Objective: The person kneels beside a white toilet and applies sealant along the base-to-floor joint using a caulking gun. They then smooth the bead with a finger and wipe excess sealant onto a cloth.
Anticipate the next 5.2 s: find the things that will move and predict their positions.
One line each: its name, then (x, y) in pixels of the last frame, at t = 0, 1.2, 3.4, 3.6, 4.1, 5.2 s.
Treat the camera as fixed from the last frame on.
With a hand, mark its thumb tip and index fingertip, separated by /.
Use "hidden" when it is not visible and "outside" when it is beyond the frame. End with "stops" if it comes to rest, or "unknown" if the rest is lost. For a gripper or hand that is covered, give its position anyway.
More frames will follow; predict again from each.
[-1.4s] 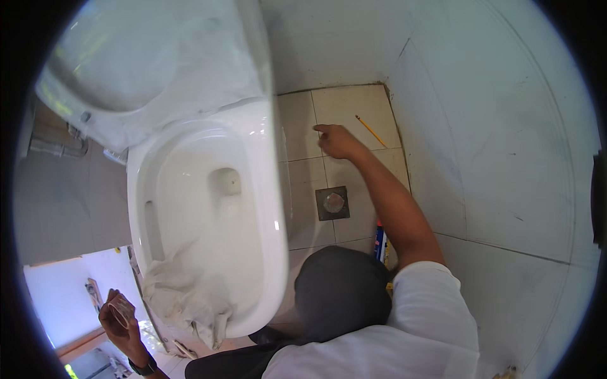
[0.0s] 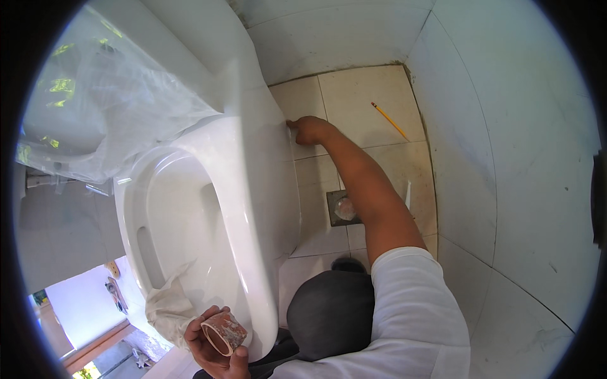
small brown plastic pipe cup: (225, 334) (218, 333) (221, 339) (221, 339) (214, 343) (221, 333)
left hand: (244, 352)/(195, 313) (244, 351)/(200, 322) (235, 355)/(203, 326) (238, 355)/(210, 334) (197, 341)/(194, 321) (246, 345)/(197, 310)
right hand: (300, 138)/(290, 123) (298, 135)/(290, 122) (294, 149)/(289, 123) (294, 153)/(290, 125) (301, 161)/(292, 133) (342, 172)/(323, 161)

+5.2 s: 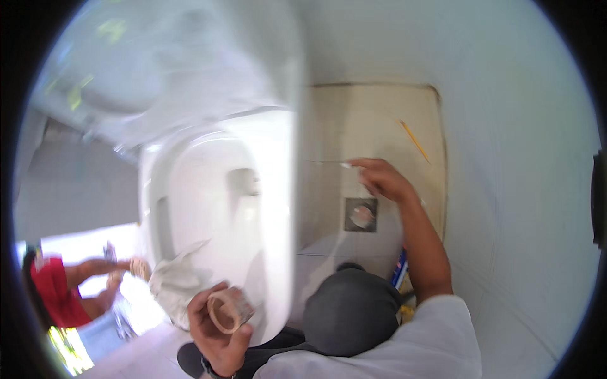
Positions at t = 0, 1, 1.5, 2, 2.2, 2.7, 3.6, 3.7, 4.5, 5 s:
small brown plastic pipe cup: (230, 310) (205, 272) (187, 262) (195, 267) (205, 296) (229, 316) (234, 322) (234, 322) (233, 324) (236, 318)
left hand: (253, 324)/(209, 285) (224, 289)/(195, 250) (207, 279)/(176, 243) (214, 287)/(185, 246) (221, 315)/(195, 269) (241, 335)/(207, 293) (248, 344)/(209, 296) (249, 343)/(209, 296) (250, 346)/(207, 296) (252, 339)/(211, 292)
right hand: (363, 179)/(346, 166) (278, 291)/(224, 265) (290, 298)/(237, 271) (357, 213)/(312, 166) (352, 147)/(349, 133) (323, 142)/(323, 122) (324, 142)/(324, 120) (324, 143)/(322, 119) (327, 172)/(321, 145) (328, 187)/(321, 160)

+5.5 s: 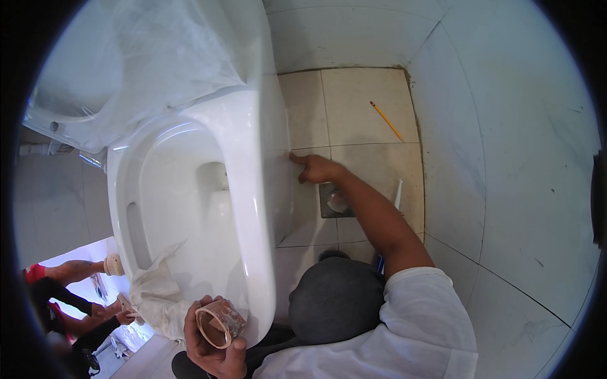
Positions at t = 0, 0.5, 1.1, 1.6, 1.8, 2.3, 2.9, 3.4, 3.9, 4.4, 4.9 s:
small brown plastic pipe cup: (220, 324) (219, 324) (222, 315) (201, 306) (197, 313) (178, 317) (236, 339) (240, 339) stops
left hand: (242, 342)/(190, 298) (242, 342)/(190, 299) (245, 330)/(199, 292) (227, 326)/(183, 284) (222, 336)/(184, 290) (203, 342)/(165, 296) (259, 363)/(211, 310) (265, 356)/(213, 314) (271, 358)/(217, 312) stops
right hand: (302, 181)/(292, 154) (306, 195)/(292, 169) (324, 179)/(309, 170) (271, 320)/(195, 308) (267, 312)/(204, 318) (261, 267)/(216, 242) (298, 199)/(301, 169) (299, 181)/(298, 152) (298, 192)/(296, 165) (297, 207)/(297, 179) (301, 216)/(295, 186)

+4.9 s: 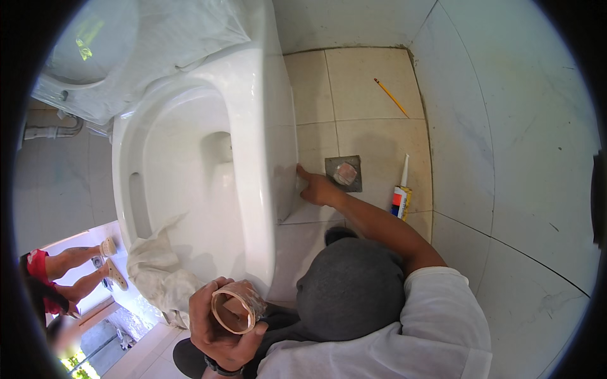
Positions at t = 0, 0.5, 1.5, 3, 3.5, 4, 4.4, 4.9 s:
small brown plastic pipe cup: (238, 307) (238, 306) (234, 306) (231, 306) (224, 276) (217, 295) (198, 309) (220, 309)
left hand: (270, 330)/(211, 279) (267, 326)/(210, 278) (262, 323)/(206, 281) (258, 325)/(204, 282) (252, 300)/(204, 253) (241, 328)/(209, 268) (226, 349)/(192, 281) (242, 338)/(198, 279)
right hand: (305, 193)/(299, 163) (307, 203)/(300, 174) (302, 186)/(303, 156) (297, 174)/(303, 144) (314, 229)/(248, 191) (286, 269)/(222, 294) (300, 231)/(242, 239) (302, 152)/(305, 139)

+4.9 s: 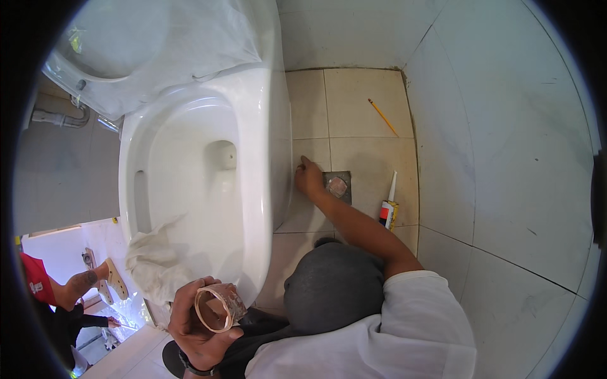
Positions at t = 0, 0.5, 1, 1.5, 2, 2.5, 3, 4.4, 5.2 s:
small brown plastic pipe cup: (220, 307) (225, 303) (226, 304) (225, 305) (225, 303) (193, 292) (183, 270) (132, 290) hidden
left hand: (241, 335)/(199, 278) (248, 328)/(206, 277) (249, 329)/(204, 277) (247, 332)/(202, 277) (247, 326)/(203, 276) (221, 319)/(177, 262) (203, 300)/(176, 244) (134, 317)/(124, 266) unknown
right hand: (300, 168)/(302, 156) (298, 174)/(299, 153) (298, 191)/(299, 164) (297, 219)/(298, 190) (295, 243)/(292, 218) (342, 181)/(322, 172) (243, 279)/(178, 263) (395, 120)/(398, 109) unknown

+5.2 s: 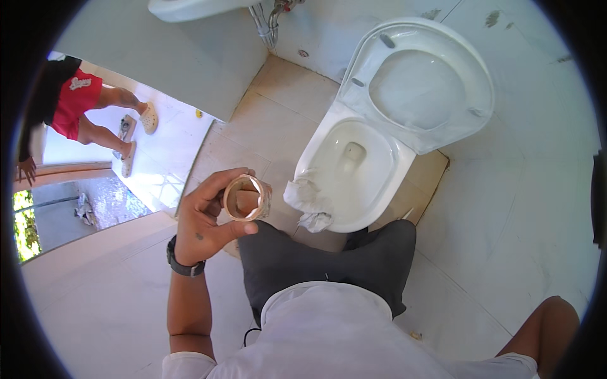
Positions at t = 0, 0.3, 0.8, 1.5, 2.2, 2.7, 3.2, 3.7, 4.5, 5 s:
small brown plastic pipe cup: (248, 198) (222, 296) hidden (136, 20) (257, 375) (447, 284) (208, 130) (248, 171) (303, 247) (307, 247)
yellow pencil: hidden hidden hidden hidden hidden hidden (233, 2) outside hidden hidden
left hand: (256, 230)/(245, 173) (254, 352)/(216, 230) unknown
right hand: (539, 238)/(537, 231) (537, 257)/(535, 250) (541, 270)/(539, 261) (515, 329)/(520, 317) outside unknown

